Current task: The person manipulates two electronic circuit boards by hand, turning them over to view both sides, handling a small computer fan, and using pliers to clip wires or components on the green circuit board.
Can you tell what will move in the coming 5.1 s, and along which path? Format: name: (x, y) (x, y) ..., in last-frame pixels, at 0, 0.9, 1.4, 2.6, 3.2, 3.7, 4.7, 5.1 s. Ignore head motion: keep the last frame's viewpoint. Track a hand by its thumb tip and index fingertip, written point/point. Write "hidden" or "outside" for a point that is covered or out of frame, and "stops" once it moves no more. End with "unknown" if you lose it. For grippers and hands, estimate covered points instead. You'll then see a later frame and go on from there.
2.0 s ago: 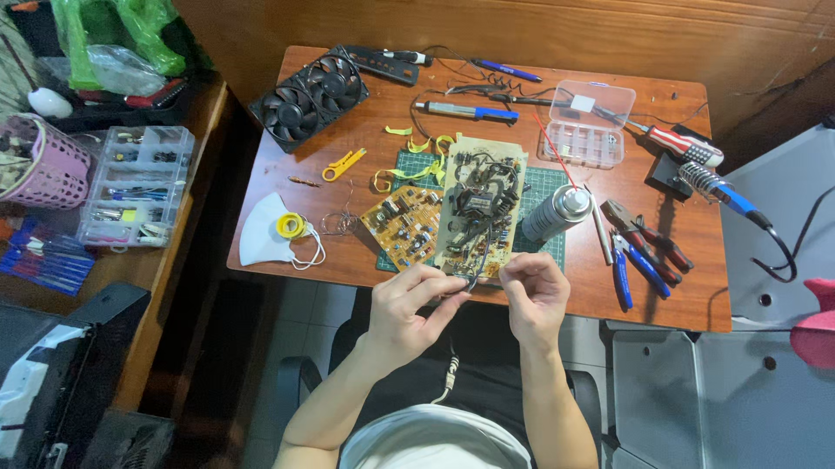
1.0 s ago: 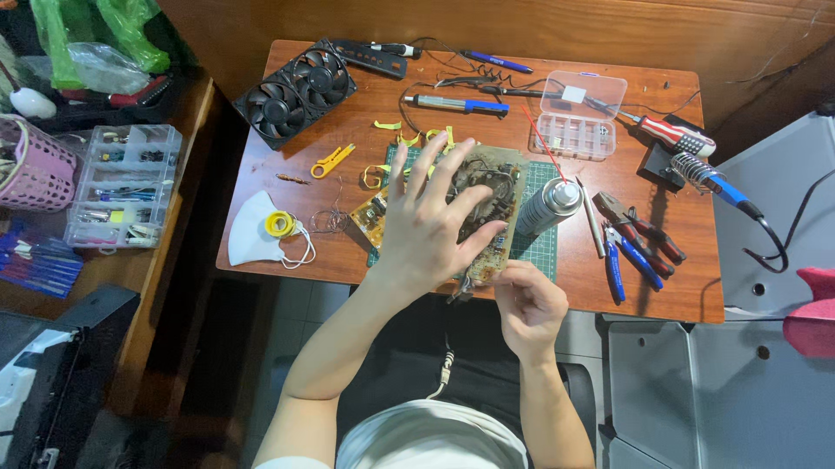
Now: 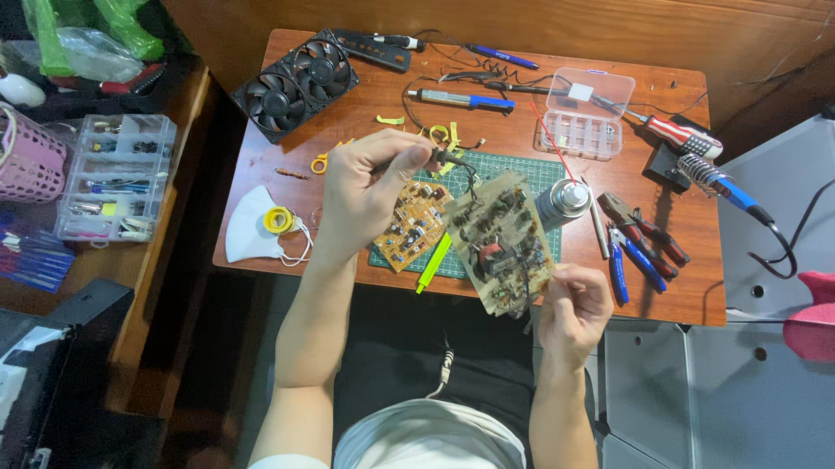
green and beige circuit board with power cord: (500, 244) (514, 250) (499, 248) (495, 252) (489, 252) (490, 242) (487, 232) (495, 234)
left hand: (430, 149)/(441, 166) (432, 216)/(425, 163) (460, 229)/(464, 189) (459, 253)/(465, 198) (437, 246)/(442, 237) (448, 230)/(459, 245) (465, 220)/(479, 248) (477, 223)/(491, 246)
right hand: (558, 280)/(562, 278) (577, 288)/(582, 290) (566, 286)/(571, 284) (524, 253)/(521, 236) (520, 250)/(515, 237) (487, 252)/(480, 231) (485, 252)/(476, 244) (500, 264)/(508, 238)

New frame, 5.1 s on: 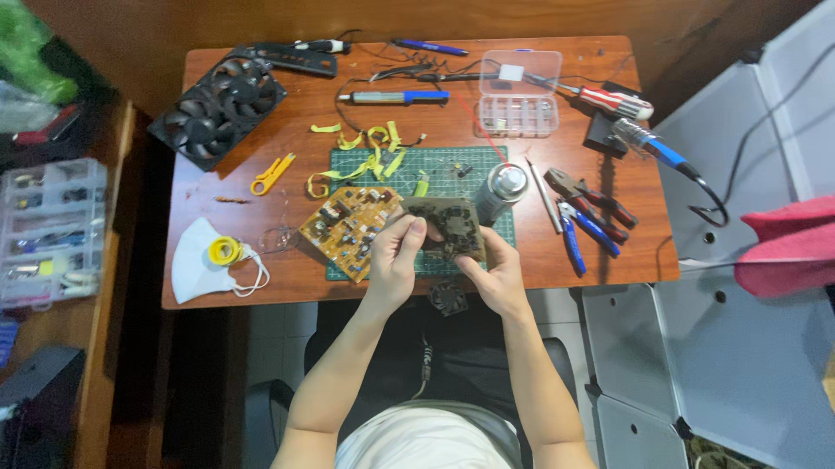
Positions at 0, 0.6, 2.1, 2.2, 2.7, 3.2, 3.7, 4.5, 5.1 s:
green and beige circuit board with power cord: (444, 228) (449, 229) (440, 204) (441, 210) (461, 230) (468, 212) (455, 218) (447, 190) (401, 182)
small black computer fan: (447, 298) (454, 297) hidden hidden hidden hidden hidden hidden (460, 250)
spray can with red straw: (500, 193) (506, 183) (507, 172) stops
left hand: (419, 221)/(439, 242) (432, 222)/(448, 238) (422, 203)/(443, 212) (426, 208)/(449, 219) (457, 250)/(460, 246) (444, 237)/(437, 213) (414, 147)/(414, 131) (424, 223)/(417, 177) (361, 163)/(414, 141)
right hand: (457, 256)/(460, 229) (481, 208)/(510, 178) (460, 240)/(471, 225) (465, 239)/(473, 225) (477, 237)/(484, 229) (493, 231)/(497, 228) (492, 229)/(488, 224) (478, 194)/(470, 194) (447, 285)/(441, 218)

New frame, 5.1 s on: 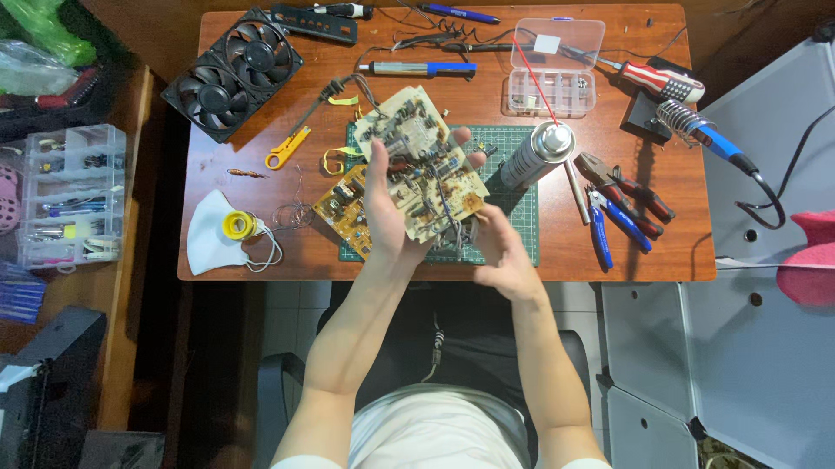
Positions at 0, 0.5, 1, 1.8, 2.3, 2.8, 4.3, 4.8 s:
green and beige circuit board with power cord: (420, 163) (370, 155) (347, 159) (338, 193) (378, 219) (467, 237) (406, 236) (390, 225)
small black computer fan: (480, 237) (488, 290) (500, 291) (490, 344) (647, 299) (567, 258) (553, 271) (560, 266)
left hand: (379, 140)/(437, 118) (323, 140)/(366, 101) (300, 155)/(339, 108) (301, 260)/(354, 144) (330, 273)/(415, 189) (492, 314)/(461, 180) (372, 222)/(397, 165) (293, 191)/(343, 145)
right hand: (464, 274)/(461, 202) (483, 292)/(489, 263) (522, 298)/(512, 261) (507, 337)/(498, 317) (690, 303)/(667, 274) (585, 247)/(578, 234) (614, 228)/(561, 218) (605, 226)/(565, 217)

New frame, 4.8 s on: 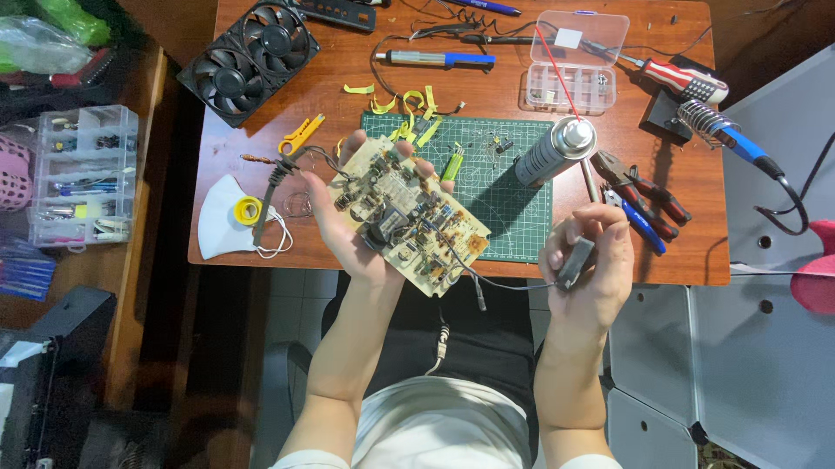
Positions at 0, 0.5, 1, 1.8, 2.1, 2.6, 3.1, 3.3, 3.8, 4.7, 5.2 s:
green and beige circuit board with power cord: (406, 215) (408, 210) (415, 209) (419, 207) (414, 207) (401, 201) (414, 206) (420, 210) (419, 215) (411, 190) (388, 171)
small black computer fan: (575, 263) (527, 258) (509, 249) (505, 253) (503, 251) hidden hidden hidden hidden (492, 256) (487, 231)
left hand: (309, 177)/(361, 132) (297, 177)/(342, 134) (297, 198)/(344, 145) (292, 217)/(341, 149) (293, 232)/(344, 158) (271, 227)/(317, 154) (285, 222)/(328, 153) (288, 226)/(333, 156) (286, 237)/(330, 164) (412, 215)/(458, 148) (398, 185)/(415, 125)
right hand: (624, 225)/(582, 214) (554, 235)/(528, 226) (531, 236)/(524, 216) (525, 281)/(539, 257) (537, 272)/(522, 256) (496, 299)/(496, 302) (457, 306)/(464, 306) (506, 315)/(482, 294) (490, 289)/(470, 298) (551, 257)/(540, 249) (488, 255)/(471, 223)

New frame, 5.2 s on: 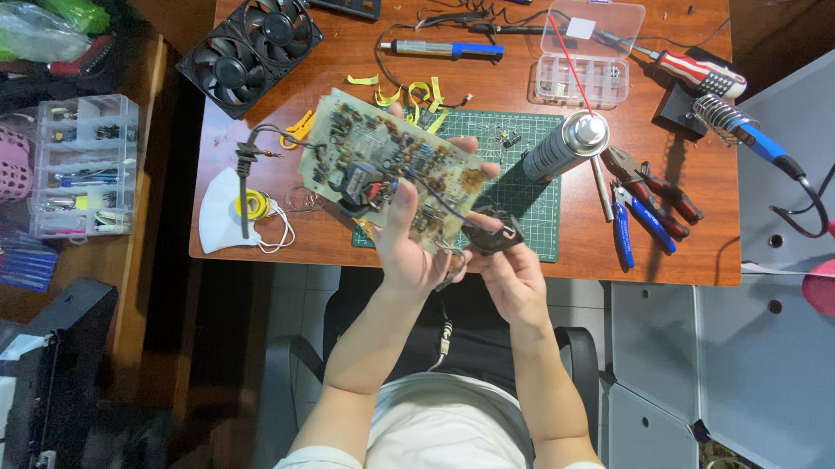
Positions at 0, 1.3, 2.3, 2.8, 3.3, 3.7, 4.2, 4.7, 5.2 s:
green and beige circuit board with power cord: (393, 169) (366, 189) (365, 205) (370, 203) (386, 192) (408, 189) (429, 203) (444, 188) (464, 188)
small black computer fan: (493, 231) (557, 266) (544, 248) (546, 251) (524, 226) (518, 221) (518, 221) (531, 250) (508, 254)
left hand: (403, 185)/(421, 122) (439, 227)/(371, 139) (443, 244)/(435, 188) (446, 249)/(408, 161) (462, 234)/(401, 141) (478, 224)/(428, 142) (496, 235)/(452, 158) (459, 236)/(487, 188) (449, 236)/(491, 209)
right hand: (494, 255)/(477, 222) (515, 305)/(590, 244) (563, 282)/(529, 215) (570, 283)/(537, 218) (522, 234)/(521, 206) (523, 225)/(530, 196) (483, 236)/(498, 204) (491, 223)/(495, 216) (505, 218)/(504, 213)

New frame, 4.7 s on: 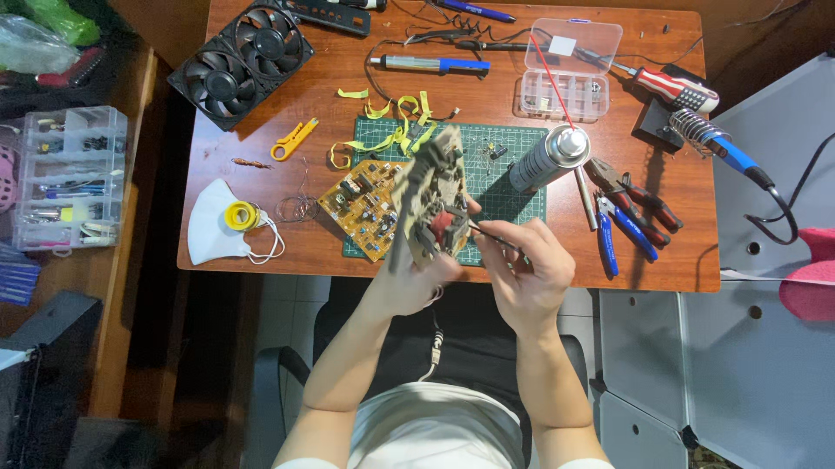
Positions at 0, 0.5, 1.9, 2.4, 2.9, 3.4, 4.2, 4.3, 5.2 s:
green and beige circuit board with power cord: (432, 198) (451, 198) (511, 220) (529, 229) (544, 234) (552, 238) (523, 234) (507, 231) (438, 190)
small black computer fan: (517, 258) (494, 262) hidden hidden hidden hidden hidden hidden hidden
left hand: (446, 245)/(473, 198) (437, 245)/(478, 219) (507, 318)/(495, 201) (525, 301)/(478, 229) (537, 300)/(479, 236) (538, 293)/(484, 253) (506, 316)/(455, 272) (496, 317)/(450, 268) (381, 236)/(465, 195)
right hand: (477, 232)/(482, 225) (491, 227)/(490, 223) (503, 243)/(507, 240) (499, 245)/(512, 247) (504, 251)/(515, 247) (529, 252)/(541, 245) (500, 241)/(527, 217) (502, 244)/(530, 219) (502, 244)/(509, 229)

